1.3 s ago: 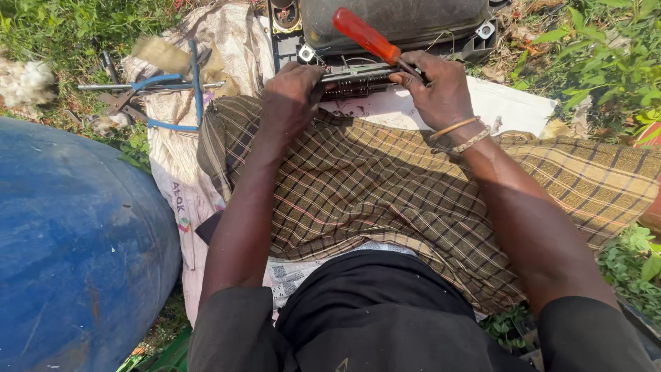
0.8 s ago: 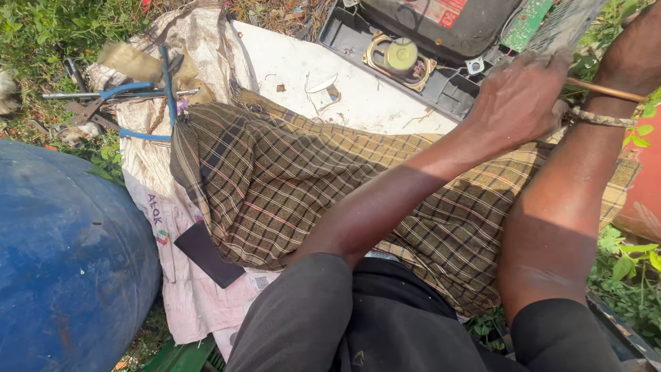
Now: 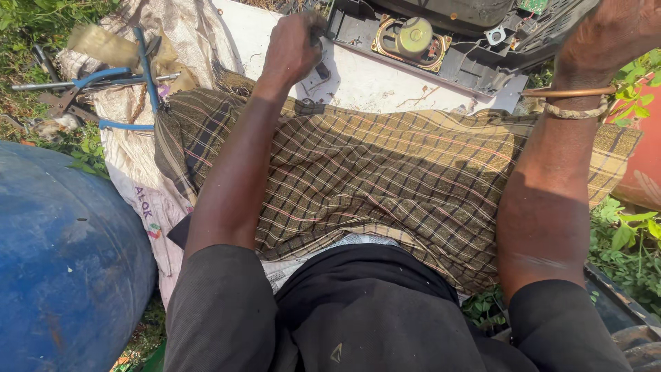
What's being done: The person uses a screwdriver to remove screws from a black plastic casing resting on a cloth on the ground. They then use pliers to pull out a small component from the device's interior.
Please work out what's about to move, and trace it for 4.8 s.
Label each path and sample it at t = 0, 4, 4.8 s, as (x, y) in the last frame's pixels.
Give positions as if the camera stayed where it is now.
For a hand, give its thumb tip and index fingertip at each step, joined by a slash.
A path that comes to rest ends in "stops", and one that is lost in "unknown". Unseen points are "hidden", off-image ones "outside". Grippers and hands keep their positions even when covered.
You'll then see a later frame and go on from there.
left hand: (320, 48)/(318, 28) (42, 101)/(36, 91) (376, 25)/outside

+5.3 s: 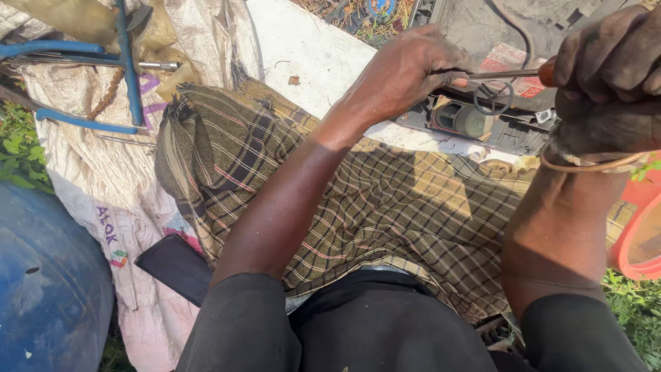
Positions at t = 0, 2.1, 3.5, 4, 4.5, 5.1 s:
red-handled screwdriver: (532, 73) (530, 61) (561, 114) (568, 94) (547, 109) (545, 115)
right hand: outside/(636, 92) outside/(621, 87) (582, 128)/(591, 115) (593, 107)/(614, 78) (573, 136)/(593, 111) (564, 145)/(585, 117)

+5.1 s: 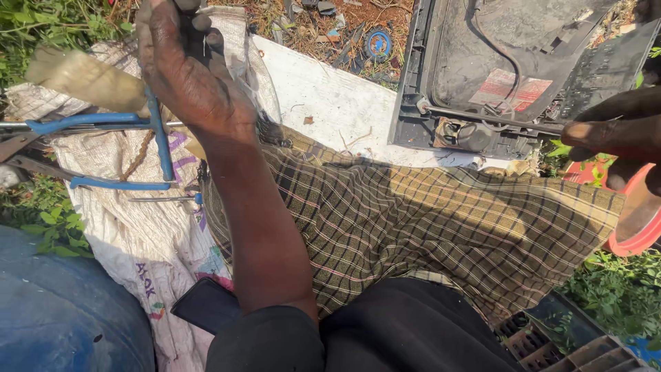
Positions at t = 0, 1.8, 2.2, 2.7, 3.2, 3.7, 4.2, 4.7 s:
red-handled screwdriver: (537, 127) (522, 127) (508, 122) (521, 119) (516, 116) (515, 126) (507, 134) (557, 104)
right hand: (559, 153)/(571, 126) (548, 140)/(560, 137) (561, 141)/(551, 111) (564, 160)/(552, 126) (570, 145)/(546, 109) (556, 145)/(557, 115) (532, 151)/(540, 139) (541, 99)/(547, 82)

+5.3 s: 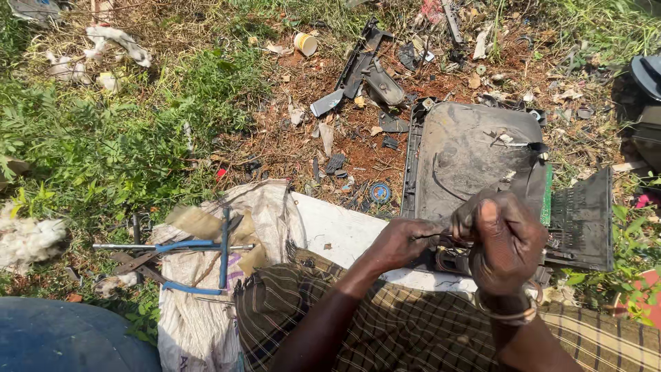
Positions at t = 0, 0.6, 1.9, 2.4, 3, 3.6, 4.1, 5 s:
red-handled screwdriver: (450, 230) (450, 239) (458, 229) (432, 237) (433, 248) (443, 254) (479, 221) (461, 219)
left hand: (433, 245)/(444, 233) (427, 250)/(435, 242) (421, 238)/(426, 233) (419, 233)/(423, 229) (411, 230)/(415, 228) (413, 234)/(417, 226) (433, 222)/(439, 213) (427, 234)/(432, 222)
right hand: (493, 221)/(477, 238) (504, 242)/(482, 256) (500, 195)/(470, 210) (476, 186)/(458, 215) (483, 210)/(476, 235) (516, 205)/(493, 231) (540, 178)/(513, 203) (502, 187)/(478, 196)

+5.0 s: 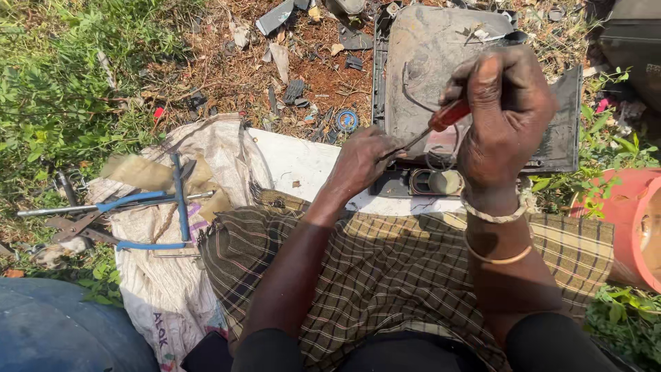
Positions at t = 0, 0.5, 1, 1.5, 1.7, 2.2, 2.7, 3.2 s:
red-handled screwdriver: (436, 124) (412, 156) (433, 145) (439, 134) (438, 142) (444, 140) (447, 140) (442, 145)
right hand: (483, 75)/(454, 95) (486, 115)/(450, 148) (457, 151)/(456, 123) (468, 148)/(461, 107) (472, 147)/(472, 114) (484, 148)/(481, 117) (489, 157)/(494, 126) (480, 164)/(480, 132)

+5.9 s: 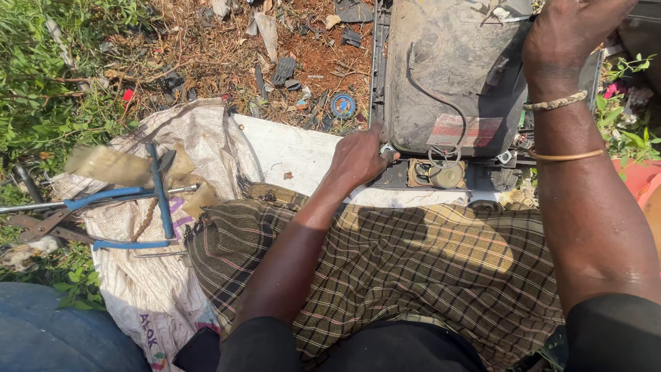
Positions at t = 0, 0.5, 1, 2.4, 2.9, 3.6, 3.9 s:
red-handled screwdriver: (518, 19) (657, 68) (580, 112) (612, 148) (590, 134) (455, 169) (346, 149)
black plastic TV casing with picture tube: (460, 77) (463, 77) (457, 72) (409, 88) stops
long broken black plastic piece: hidden hidden hidden hidden (240, 33) (186, 109) (216, 128)
small grey oval speaker part: hidden hidden hidden outside outside (280, 79) (272, 78)
left hand: (396, 156)/(375, 125) (395, 138)/(370, 136) (372, 32)/(355, 39) unknown
right hand: outside (657, 144)/(659, 124) (553, 114)/(579, 122) (584, 95)/(587, 96) (564, 109)/(574, 102) (412, 154)/(420, 139) (264, 155)/(243, 130)

